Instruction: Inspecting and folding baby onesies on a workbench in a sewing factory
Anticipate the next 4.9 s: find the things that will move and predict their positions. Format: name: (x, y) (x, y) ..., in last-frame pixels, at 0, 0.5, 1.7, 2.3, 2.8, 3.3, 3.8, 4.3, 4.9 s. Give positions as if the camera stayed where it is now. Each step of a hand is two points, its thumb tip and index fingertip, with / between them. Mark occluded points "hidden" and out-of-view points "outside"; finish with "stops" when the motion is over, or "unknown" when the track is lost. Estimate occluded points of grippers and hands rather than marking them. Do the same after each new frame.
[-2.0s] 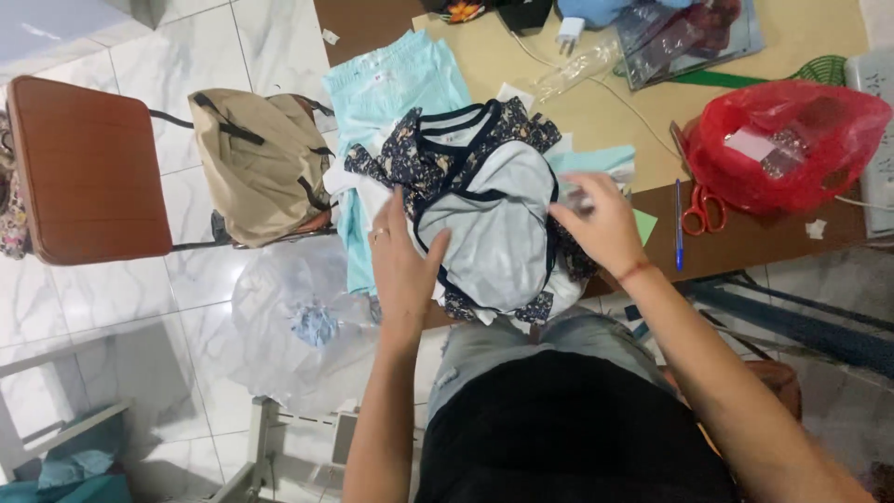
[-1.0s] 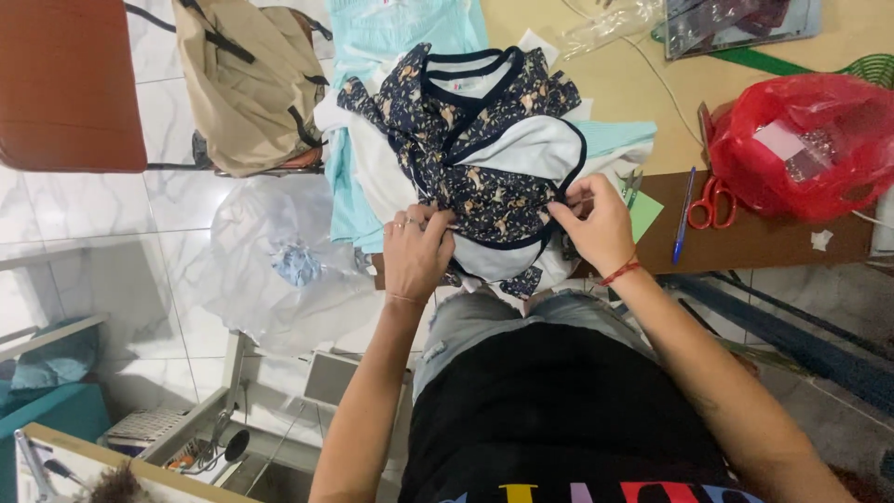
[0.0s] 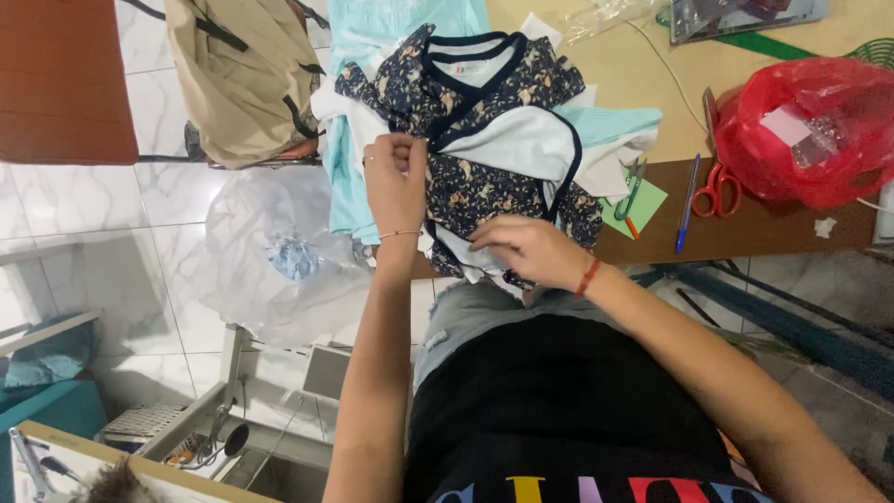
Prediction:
left hand: (421, 140)/(411, 145) (379, 121)/(370, 117) (466, 237)/(467, 234) (455, 234)/(468, 226) (441, 229)/(456, 226) (408, 213)/(413, 210) (414, 220)/(426, 206) (438, 234)/(452, 229) (438, 241)/(452, 231)
right hand: (484, 250)/(471, 248) (486, 233)/(467, 190) (549, 224)/(528, 223) (530, 225)/(529, 219) (539, 235)/(526, 227) (540, 206)/(531, 211) (547, 204)/(536, 208) (539, 226)/(532, 234) (535, 232)/(527, 238)

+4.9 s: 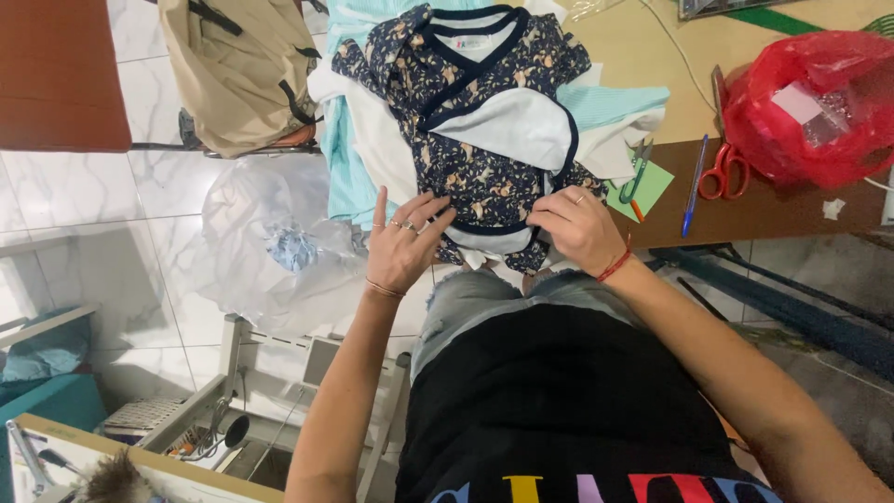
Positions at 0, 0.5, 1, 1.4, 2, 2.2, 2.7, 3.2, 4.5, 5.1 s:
small orange marking pencil: (637, 210) (637, 210) (637, 210) (637, 210) (637, 210) (637, 210) (637, 210) (637, 210) (500, 228) (502, 224)
left hand: (440, 221)/(455, 211) (460, 239)/(472, 237) (465, 248)/(464, 245) (486, 252)/(483, 246) (474, 234)/(463, 233) (475, 232)/(464, 233) (480, 232)/(466, 235) (476, 237)/(465, 239) (481, 228)/(479, 242) (483, 226)/(484, 239)
right hand: (540, 212)/(531, 218) (518, 245)/(511, 241) (507, 254)/(505, 247) (515, 244)/(511, 238) (506, 237)/(503, 226) (507, 229)/(508, 223) (509, 230)/(509, 226) (656, 173)/(659, 172) (489, 232)/(487, 228) (489, 230)/(488, 226)

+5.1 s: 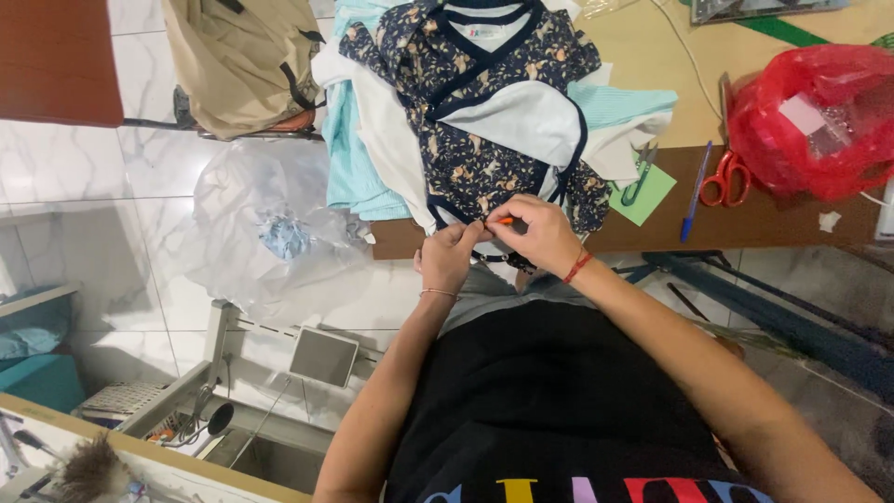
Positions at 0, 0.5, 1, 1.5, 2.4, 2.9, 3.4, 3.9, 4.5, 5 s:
small orange marking pencil: (506, 219) (548, 205) hidden hidden hidden hidden hidden (549, 216) (530, 230) (532, 230)
left hand: (485, 221)/(485, 235) (471, 241)/(468, 233) (477, 246)/(449, 244) (472, 231)/(463, 226) (483, 228)/(473, 229) (488, 231)/(471, 231) (491, 228)/(476, 233) (483, 232)/(477, 225) (488, 233)/(481, 213) (486, 234)/(481, 210)
right hand: (491, 225)/(490, 222) (530, 214)/(528, 211) (492, 272)/(495, 247) (477, 251)/(485, 246) (507, 224)/(509, 221) (509, 222)/(514, 222) (512, 232)/(517, 228) (543, 221)/(534, 195) (521, 232)/(520, 222) (520, 227)/(520, 223)

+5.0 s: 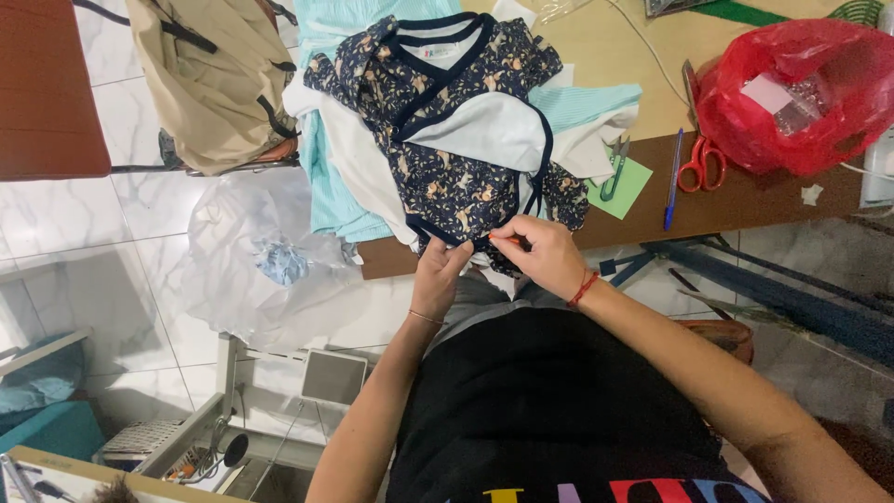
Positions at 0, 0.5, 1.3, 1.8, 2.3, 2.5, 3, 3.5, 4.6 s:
navy patterned wrap onesie: (464, 138) (465, 138) (462, 137) (469, 147) (607, 346) outside outside outside outside
small orange marking pencil: (507, 239) (562, 216) (631, 188) (625, 195) stops
left hand: (466, 245)/(460, 223) (457, 243)/(454, 239) (456, 224)/(453, 234) (458, 254)/(447, 248) (652, 403)/(619, 397) outside outside outside outside
right hand: (494, 238)/(494, 234) (496, 244)/(501, 255) (629, 191)/(635, 175) (665, 252)/(682, 234) (859, 452)/(842, 432) outside outside outside outside

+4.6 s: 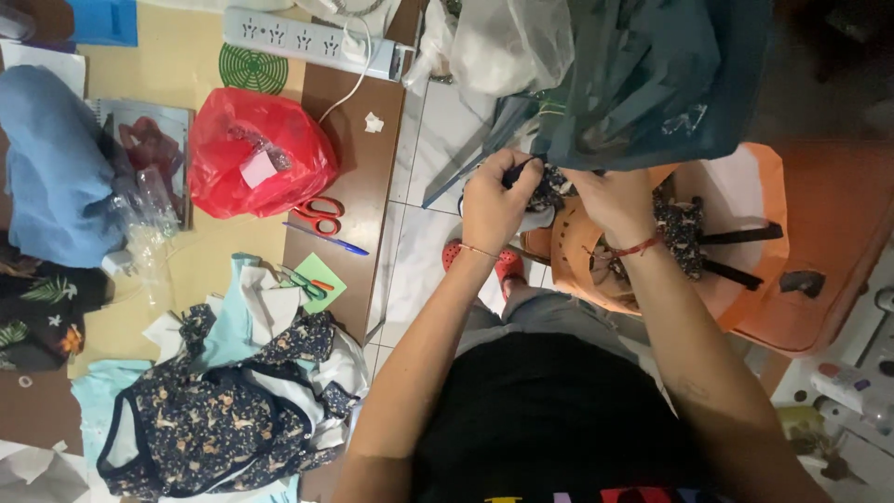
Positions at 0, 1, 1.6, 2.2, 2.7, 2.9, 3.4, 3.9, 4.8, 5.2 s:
navy patterned wrap onesie: (538, 189) (536, 187) (535, 228) (534, 260) (517, 271) (520, 253) (533, 254) (521, 247) (511, 243) (508, 239)
left hand: (541, 164)/(535, 165) (531, 168)/(530, 175) (558, 218)/(557, 208) (526, 262)/(536, 252) (545, 254)/(535, 253) (530, 251)/(525, 254) (532, 250)/(537, 257) (529, 248)/(534, 250) (526, 232)/(529, 230) (523, 238)/(526, 236)
right hand: (549, 140)/(568, 125) (570, 158)/(585, 134) (591, 135)/(594, 131) (568, 161)/(568, 124) (577, 160)/(580, 99) (586, 175)/(578, 138) (694, 71)/(699, 79) (700, 65)/(699, 76) (554, 142)/(561, 133) (556, 144)/(554, 133)

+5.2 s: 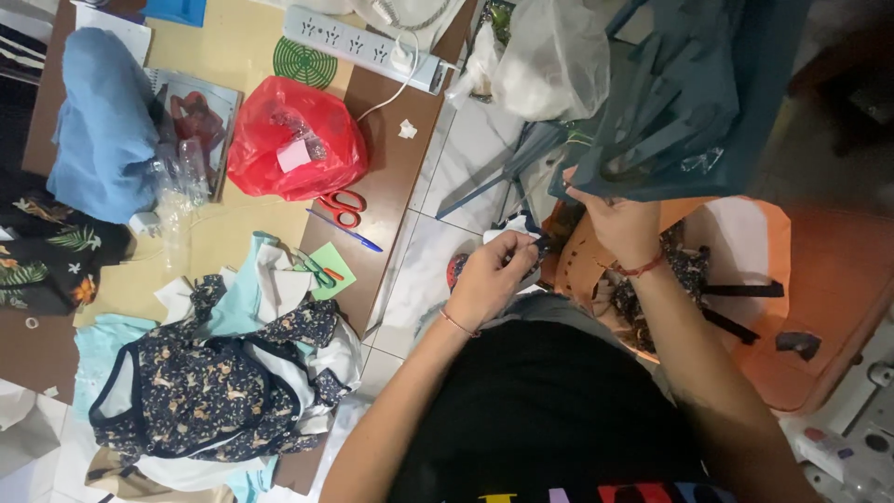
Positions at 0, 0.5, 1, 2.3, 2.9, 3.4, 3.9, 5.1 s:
navy patterned wrap onesie: (517, 251) (527, 252) (554, 255) (550, 188) (549, 205) (541, 368) (530, 475) (148, 491)
left hand: (531, 252)/(534, 251) (548, 253)/(555, 248) (557, 252)/(558, 247) (557, 181)/(551, 183) (567, 194)/(568, 196) (419, 369)/(434, 374) (490, 499)/(484, 465) outside
right hand: (574, 168)/(574, 158) (608, 200)/(618, 179) (580, 235)/(578, 240) (580, 176)/(594, 178) (614, 198)/(629, 180) (568, 360)/(564, 332) (524, 500)/(497, 466) (163, 428)/(131, 408)

